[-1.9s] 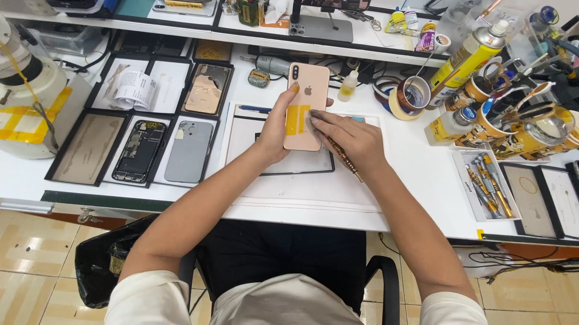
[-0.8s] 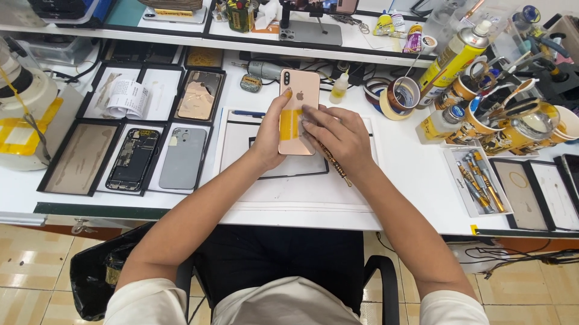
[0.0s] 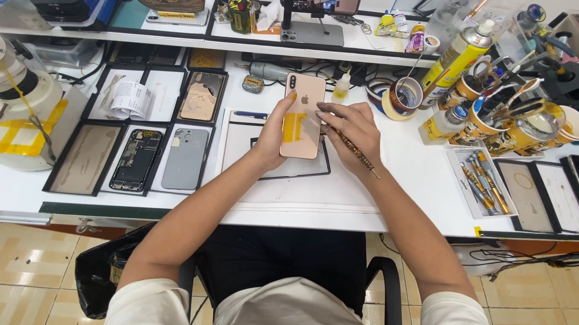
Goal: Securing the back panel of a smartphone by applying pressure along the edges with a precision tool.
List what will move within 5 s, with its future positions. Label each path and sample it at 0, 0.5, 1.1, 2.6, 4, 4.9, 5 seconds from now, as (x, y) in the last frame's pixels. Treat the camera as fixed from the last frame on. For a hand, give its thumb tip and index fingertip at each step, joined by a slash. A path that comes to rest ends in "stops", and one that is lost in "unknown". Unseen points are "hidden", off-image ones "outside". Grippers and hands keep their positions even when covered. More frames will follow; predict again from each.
rose gold iPhone with yellow tape: (303, 116) (301, 114) (303, 116) (308, 120) (289, 108) (297, 112) (301, 115)
gold-handled precision tool: (356, 153) (345, 152) (344, 155) (353, 160) (333, 167) (347, 173) (348, 168)
left hand: (291, 95)/(308, 95) (291, 92)/(310, 92) (290, 93)/(311, 96) (309, 101)/(317, 104) (268, 87)/(298, 84) (281, 88)/(309, 91) (296, 95)/(313, 97)
right hand: (325, 121)/(316, 113) (313, 134)/(309, 125) (314, 132)/(309, 126) (321, 127)/(314, 120) (298, 146)/(297, 139) (306, 142)/(298, 137) (314, 137)/(305, 132)

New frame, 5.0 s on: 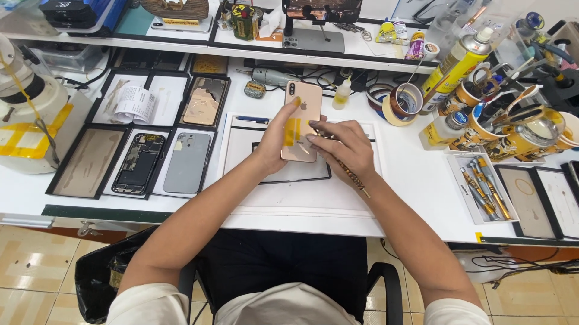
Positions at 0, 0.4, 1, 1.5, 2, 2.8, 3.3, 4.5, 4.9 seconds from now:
rose gold iPhone with yellow tape: (302, 121) (310, 129) (307, 125) (305, 124) (296, 114) (294, 114) (292, 113) stops
gold-handled precision tool: (349, 173) (341, 170) (347, 168) (345, 161) (341, 175) (337, 165) (334, 166) (331, 172) (328, 179)
left hand: (298, 101)/(314, 103) (309, 114)/(319, 120) (307, 107)/(311, 112) (306, 101)/(314, 104) (280, 92)/(308, 93) (275, 93)/(305, 93) (272, 93)/(304, 94) stops
right hand: (315, 142)/(307, 137) (313, 137)/(307, 131) (314, 143)/(308, 138) (320, 138)/(317, 120) (311, 150)/(306, 135) (313, 140)/(304, 128) (306, 146)/(294, 137) (307, 146)/(295, 141) (303, 149)/(293, 142)

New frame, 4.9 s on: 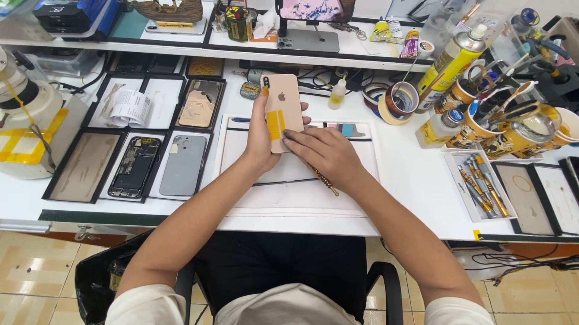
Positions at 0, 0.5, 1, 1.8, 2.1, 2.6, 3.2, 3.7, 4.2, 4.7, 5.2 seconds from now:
rose gold iPhone with yellow tape: (283, 113) (284, 113) (288, 116) (286, 114) (284, 114) (287, 115) (290, 118) (299, 122) (295, 120) (294, 120) (286, 112)
gold-handled precision tool: (323, 179) (325, 177) (326, 179) (331, 164) (329, 168) (327, 170) (338, 167) (336, 165) (328, 171) (333, 173) (331, 167)
left hand: (261, 92)/(296, 94) (265, 94)/(297, 94) (266, 94)/(300, 95) (271, 94)/(298, 95) (270, 94)/(297, 94) (273, 95)/(299, 96) (282, 98)/(301, 100) (297, 111)/(302, 109) (298, 106)/(309, 103) (298, 104)/(307, 104) (271, 92)/(297, 92)
right hand: (298, 150)/(287, 142) (298, 149)/(288, 143) (300, 148)/(288, 143) (303, 147)/(293, 138) (300, 148)/(293, 143) (300, 149)/(292, 145) (311, 137)/(297, 131) (312, 137)/(298, 131) (307, 140)/(296, 139) (308, 139)/(295, 135) (299, 148)/(293, 140)

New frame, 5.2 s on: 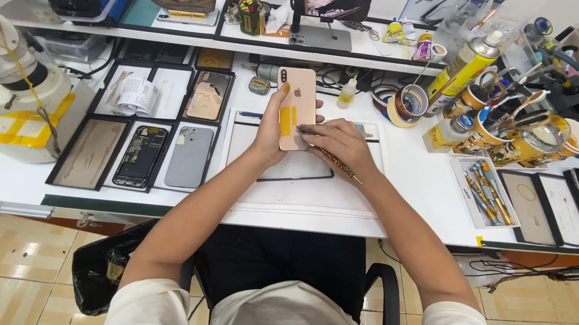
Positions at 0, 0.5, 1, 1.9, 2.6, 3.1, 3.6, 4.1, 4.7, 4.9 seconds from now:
rose gold iPhone with yellow tape: (298, 108) (302, 114) (299, 110) (300, 114) (301, 113) (305, 117) (308, 119) (305, 117) (300, 112) (302, 112)
gold-handled precision tool: (341, 166) (336, 169) (337, 168) (335, 173) (346, 161) (360, 160) (354, 162) (363, 151) (338, 168) (339, 173)
left hand: (285, 87)/(310, 89) (290, 92)/(317, 94) (288, 90)/(313, 92) (291, 91)/(313, 95) (289, 90)/(314, 93) (306, 102)/(317, 103) (310, 112)/(317, 108) (313, 105)/(317, 101) (290, 91)/(315, 97) (290, 93)/(318, 98)
right hand: (310, 145)/(304, 136) (308, 144)/(302, 139) (310, 144)/(302, 140) (310, 147)/(304, 141) (309, 141)/(300, 132) (328, 130)/(321, 119) (321, 135)/(312, 125) (332, 132)/(334, 110) (308, 144)/(301, 136) (309, 143)/(300, 135)

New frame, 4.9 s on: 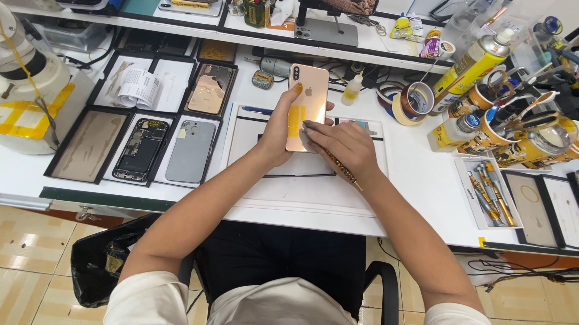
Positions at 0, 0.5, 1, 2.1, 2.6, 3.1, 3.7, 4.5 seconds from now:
gold-handled precision tool: (345, 171) (337, 171) (343, 168) (365, 157) (354, 162) (344, 176) (347, 163) (343, 173)
left hand: (297, 87)/(324, 93) (294, 85)/(324, 90) (300, 88)/(325, 94) (316, 99)/(325, 100) (314, 104)/(319, 102) (321, 97)/(328, 99) (297, 87)/(322, 91) (302, 88)/(327, 94)
right hand: (314, 139)/(306, 131) (309, 138)/(305, 130) (313, 139)/(306, 132) (339, 125)/(332, 116) (325, 132)/(316, 127) (319, 139)/(312, 136) (312, 142)/(309, 130) (319, 141)/(310, 130)

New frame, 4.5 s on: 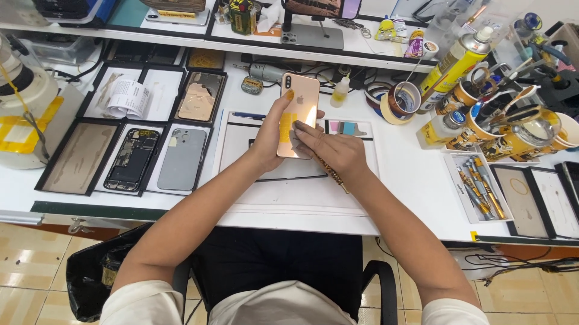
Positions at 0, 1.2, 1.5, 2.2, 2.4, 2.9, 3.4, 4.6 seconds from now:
gold-handled precision tool: (332, 174) (342, 160) (348, 149) (351, 160) (348, 161) (345, 165) stops
left hand: (288, 92)/(314, 97) (288, 93)/(315, 100) (289, 92)/(308, 98) (311, 114)/(317, 110) (311, 113)/(315, 109) (301, 110)/(305, 108) (302, 100)/(314, 105) (305, 113)/(310, 109)
right hand: (308, 144)/(297, 134) (308, 138)/(297, 129) (315, 130)/(308, 120) (320, 132)/(314, 120) (317, 133)/(310, 120) (313, 139)/(303, 128) stops

